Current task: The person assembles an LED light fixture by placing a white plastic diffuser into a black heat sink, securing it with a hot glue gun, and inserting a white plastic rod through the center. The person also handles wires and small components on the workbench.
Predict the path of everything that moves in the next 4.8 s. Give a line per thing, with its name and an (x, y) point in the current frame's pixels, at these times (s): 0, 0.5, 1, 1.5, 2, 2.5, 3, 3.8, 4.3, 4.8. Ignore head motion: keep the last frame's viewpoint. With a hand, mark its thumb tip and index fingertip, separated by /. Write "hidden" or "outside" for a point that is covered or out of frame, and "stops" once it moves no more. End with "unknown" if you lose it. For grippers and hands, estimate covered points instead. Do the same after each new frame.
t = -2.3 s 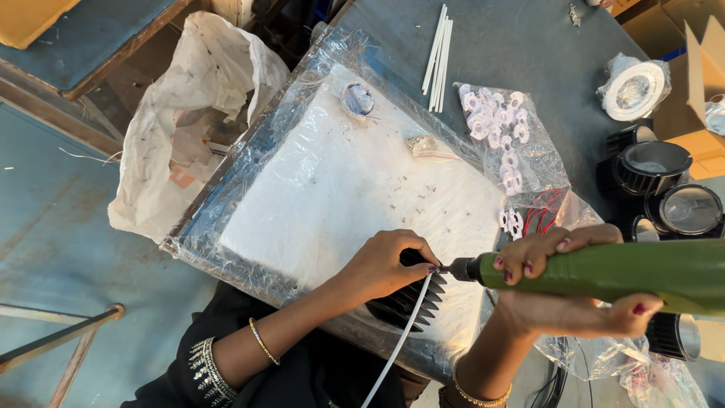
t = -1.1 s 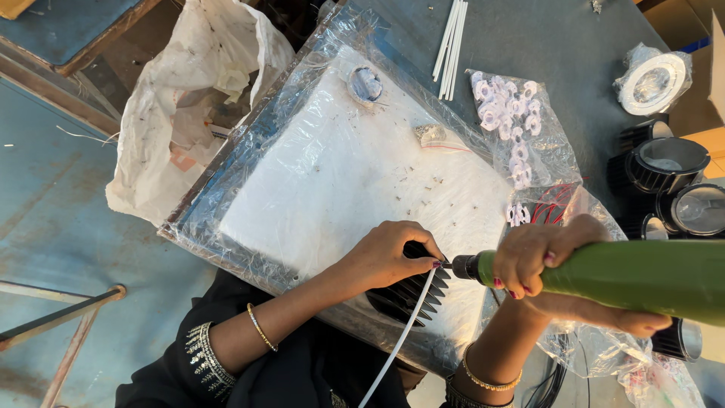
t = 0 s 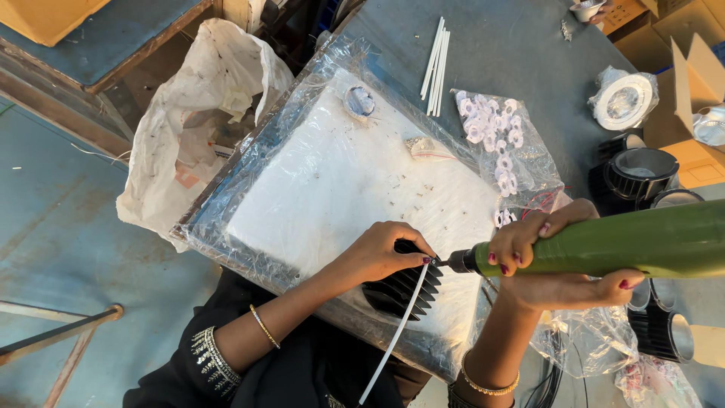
green electric screwdriver: (606, 246) (597, 242) (586, 240) (579, 240) (587, 239) (572, 231) (565, 217) (600, 241) (582, 239) (574, 238)
left hand: (426, 265)/(428, 259) (426, 264)/(429, 258) (426, 265)/(428, 260) (424, 265)/(427, 259) (420, 264)/(429, 257) (420, 264)/(428, 255) (391, 322)/(415, 239) stops
right hand: (654, 291)/(554, 239) (616, 274)/(541, 228) (629, 274)/(544, 237) (605, 258)/(538, 228) (619, 263)/(540, 229) (588, 244)/(531, 219) (504, 208)/(518, 208) (665, 288)/(590, 222) (640, 295)/(549, 235) (626, 286)/(540, 239)

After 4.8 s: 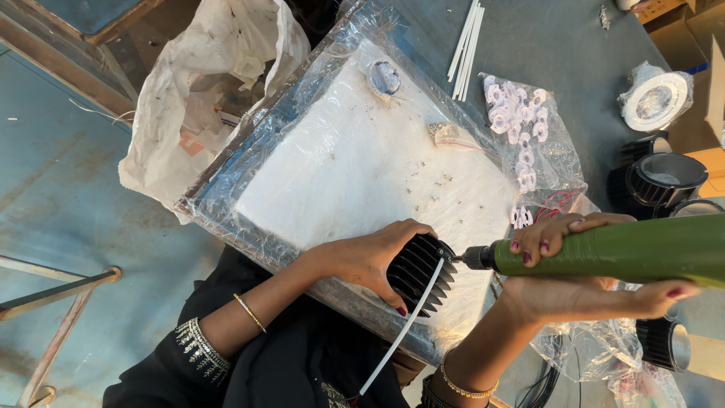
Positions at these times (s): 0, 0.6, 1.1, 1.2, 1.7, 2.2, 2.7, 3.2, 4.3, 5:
green electric screwdriver: (617, 252) (582, 256) (611, 265) (613, 259) (600, 253) (566, 251) (578, 240) (586, 241) (590, 243) outside
black heat sink with white-sleeved wire: (420, 274) (419, 276) (420, 273) (421, 273) (421, 274) (420, 274) (420, 274) (422, 275) (422, 274) (448, 262)
left hand: (400, 317)/(429, 231) (403, 315)/(431, 235) (402, 316)/(430, 230) (401, 317)/(430, 231) (402, 318)/(433, 233) (403, 318)/(431, 237) (401, 317)/(430, 234) (401, 317)/(431, 236) (402, 317)/(434, 235) (460, 264)/(458, 226)
right hand: (677, 312)/(575, 247) (650, 309)/(576, 245) (671, 324)/(570, 252) (673, 321)/(566, 249) (672, 305)/(561, 239) (638, 307)/(554, 242) (644, 294)/(554, 248) (656, 305)/(558, 249) (649, 298)/(552, 234) outside

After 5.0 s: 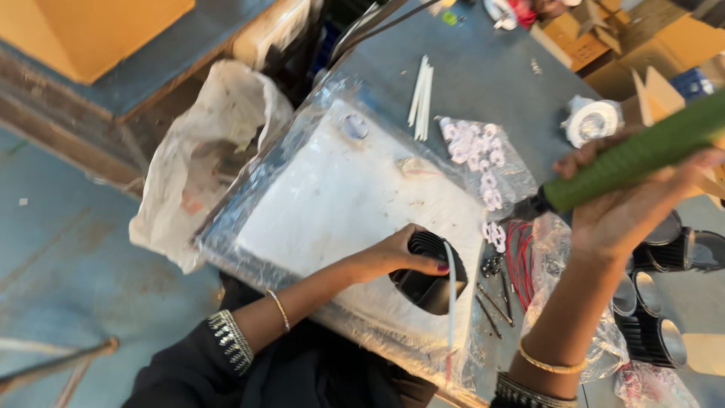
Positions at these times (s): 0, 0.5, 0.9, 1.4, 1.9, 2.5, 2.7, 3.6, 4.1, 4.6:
green electric screwdriver: (634, 159) outside stops
black heat sink with white-sleeved wire: (428, 272) (477, 220) (478, 116) (493, 59) (517, 62) (517, 62) (517, 62) hidden hidden hidden
black finned heat sink: (622, 295) (622, 295) (622, 295) hidden hidden (626, 269) (608, 249) (439, 275) stops
LED chip with red and black wires: hidden hidden hidden hidden hidden hidden hidden (595, 369) (568, 379) (518, 397)
left hand: (435, 267)/(433, 240) (453, 184)/(476, 204) (448, 198)/(462, 210) (452, 202)/(471, 214) (457, 208)/(470, 224) (451, 199)/(465, 208) (436, 186)/(451, 191) (438, 188)/(450, 194) (420, 210)/(426, 209) (497, 368)/(519, 344)
right hand: (687, 178)/(616, 161) (499, 224)/(506, 200) (490, 113)/(489, 135) (517, 36)/(501, 39) (671, 188)/(695, 197) (613, 244)/(687, 252) (584, 252)/(649, 225) (598, 362)/(607, 353) outside outside

